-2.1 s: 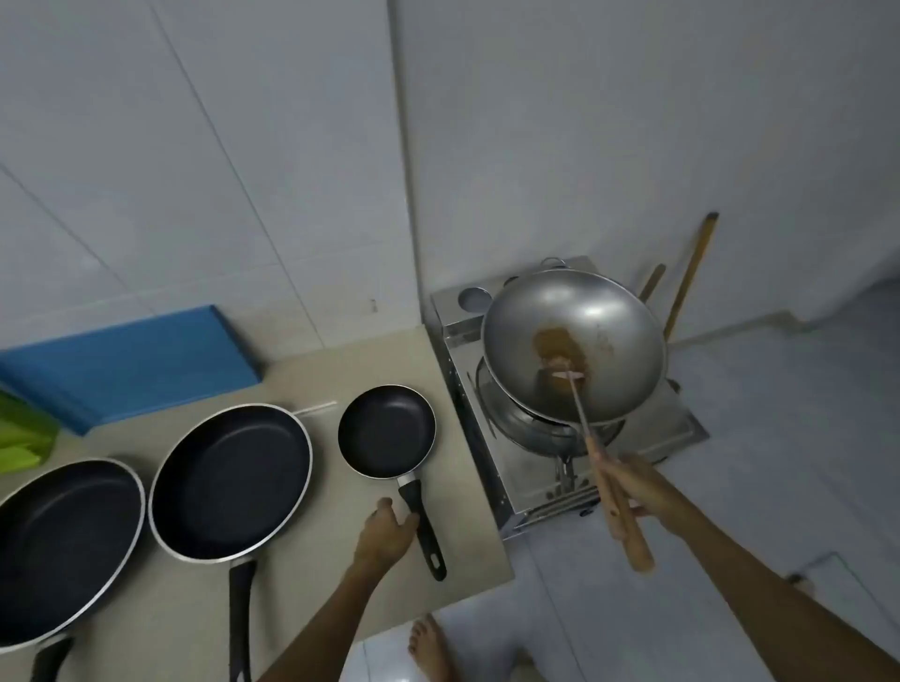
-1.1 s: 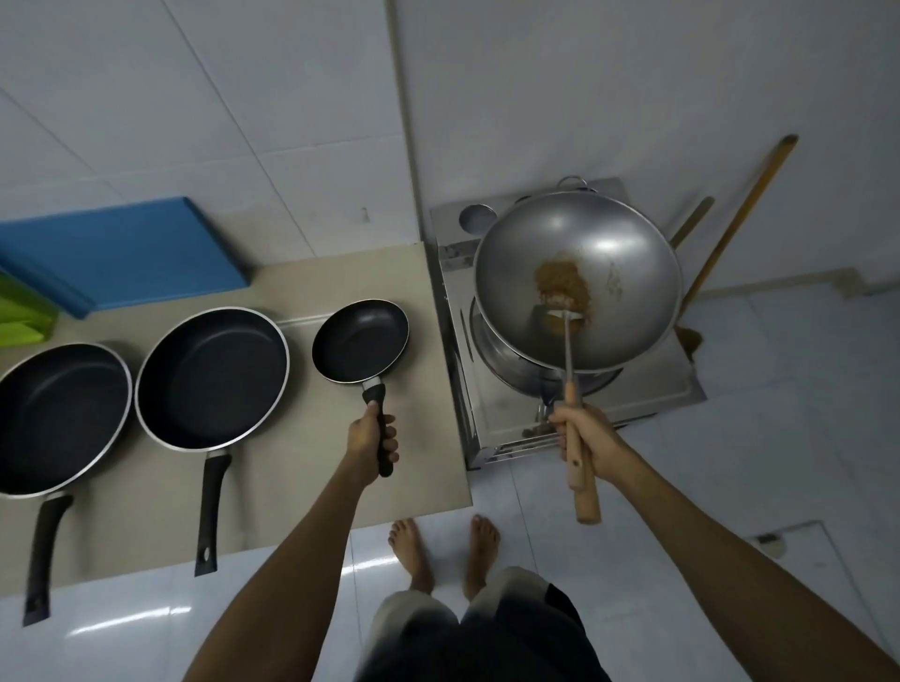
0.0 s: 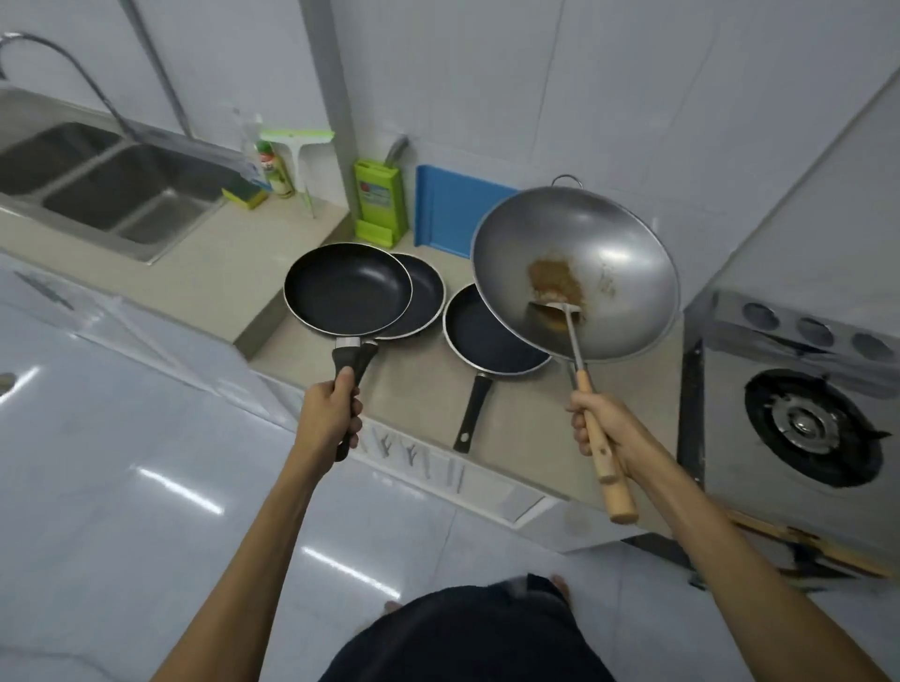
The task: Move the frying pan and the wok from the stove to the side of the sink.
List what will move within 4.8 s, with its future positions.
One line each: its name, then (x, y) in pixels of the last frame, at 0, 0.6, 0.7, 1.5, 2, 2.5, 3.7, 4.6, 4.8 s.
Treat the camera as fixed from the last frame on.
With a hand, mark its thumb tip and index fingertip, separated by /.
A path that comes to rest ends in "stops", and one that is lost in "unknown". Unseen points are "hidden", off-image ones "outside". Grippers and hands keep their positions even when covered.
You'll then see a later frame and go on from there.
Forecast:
small black frying pan: (349, 290) (109, 234) (85, 217) outside outside outside outside outside outside
steel wok with wooden-handled spatula: (575, 274) (320, 205) (290, 188) outside outside outside outside outside outside
left hand: (349, 369)/(360, 397) (117, 301)/(150, 325) (94, 281)/(127, 306) outside outside outside outside outside outside
right hand: (569, 410)/(575, 411) (342, 326)/(347, 325) (314, 304)/(317, 304) (22, 202)/(25, 200) outside outside outside outside outside

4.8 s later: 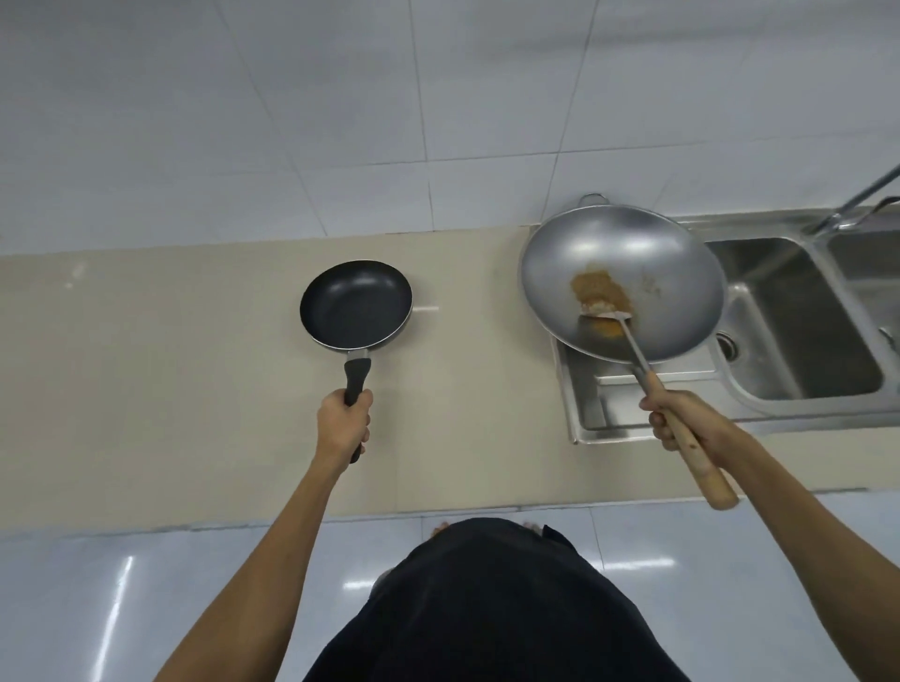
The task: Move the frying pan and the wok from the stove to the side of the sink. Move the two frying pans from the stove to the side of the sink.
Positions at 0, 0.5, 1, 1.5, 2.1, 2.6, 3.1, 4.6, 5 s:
left hand: (365, 397)/(362, 409) (371, 381)/(370, 397) (378, 385)/(374, 392) (382, 388)/(374, 391) (386, 399)/(372, 400) (383, 406)/(371, 400) (382, 377)/(339, 364) outside outside
right hand: (643, 407)/(647, 411) (631, 416)/(632, 417) (624, 424)/(644, 421) (640, 426)/(648, 428) (629, 436)/(649, 428) (629, 427)/(644, 424) (628, 408)/(659, 408) outside outside

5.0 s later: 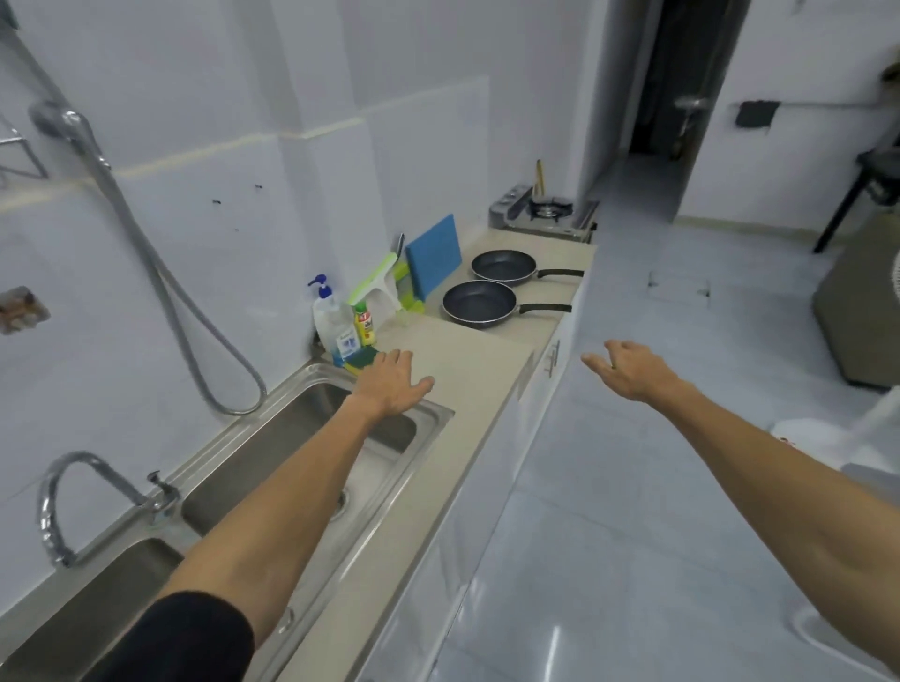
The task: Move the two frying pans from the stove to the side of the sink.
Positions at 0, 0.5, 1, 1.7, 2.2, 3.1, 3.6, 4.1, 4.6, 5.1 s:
large black frying pan with silver rim: (480, 302) (480, 302) (480, 302) (480, 302) (480, 302) (482, 298) (479, 273) (465, 288) (450, 374) (356, 515)
large black frying pan with silver rim: (503, 266) (503, 266) (503, 266) (503, 266) (503, 266) (504, 265) (510, 239) (499, 233) (451, 278) (330, 358)
left hand: (430, 376)/(405, 358) (522, 303)/(500, 296) (545, 277)/(524, 271) (535, 280)/(517, 287) (552, 297)/(538, 312) (542, 294)/(548, 309) (545, 279)/(548, 291) (556, 295)/(561, 306) (570, 364)/(577, 371) (508, 462)/(517, 475)
right hand: (586, 354)/(612, 354) (626, 280)/(638, 278) (614, 253)/(619, 251) (570, 256)/(573, 254) (562, 269)/(559, 263) (554, 272)/(562, 277) (565, 251)/(570, 256) (574, 243)/(577, 247) (547, 271)/(549, 274) (452, 318)/(457, 315)

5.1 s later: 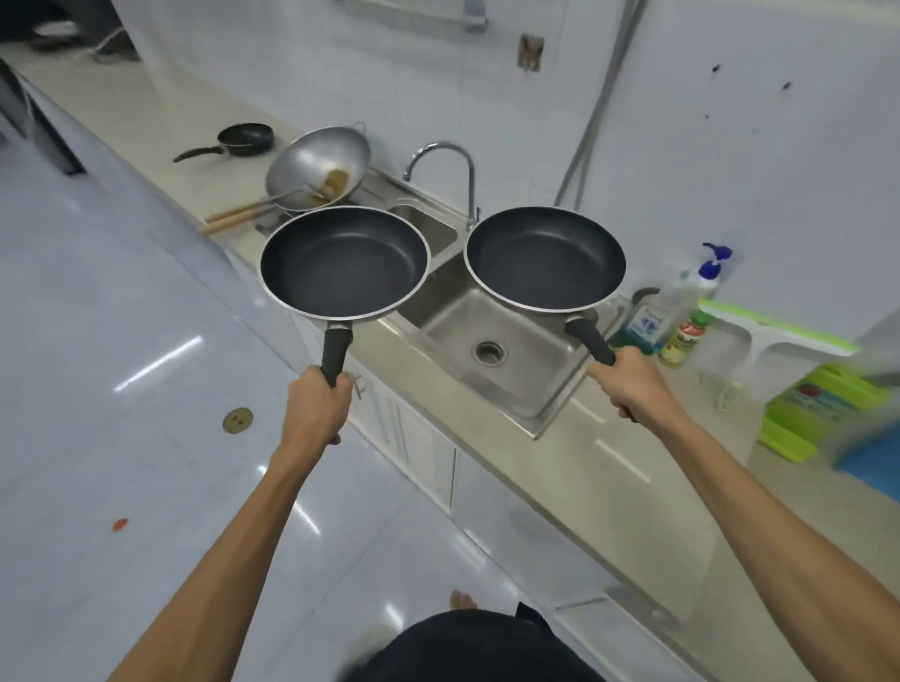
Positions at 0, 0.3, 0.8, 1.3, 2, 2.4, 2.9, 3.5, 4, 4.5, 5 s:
large black frying pan with silver rim: (345, 263) (274, 202) (109, 154) (28, 128) outside outside (20, 60) (82, 62) (106, 61) (116, 68) (123, 69)
large black frying pan with silver rim: (544, 260) (466, 193) (312, 139) (222, 112) (142, 86) (137, 86) (152, 85) (169, 89) (176, 90) (179, 94) (183, 98)
left hand: (342, 373)/(336, 388) (275, 293)/(275, 306) (110, 226)/(105, 238) (35, 186)/(35, 193) outside outside outside (34, 77)/(33, 83) (54, 70)/(51, 75) (63, 73)/(61, 79) (71, 76)/(69, 81)
right hand: (595, 367)/(605, 377) (510, 275)/(517, 286) (326, 194)/(333, 202) (229, 146)/(236, 154) (137, 111)/(138, 112) (114, 113)/(120, 121) (120, 106)/(119, 109) (123, 100)/(123, 105) (126, 100)/(122, 102) (127, 104)/(126, 108) (130, 110)/(129, 114)

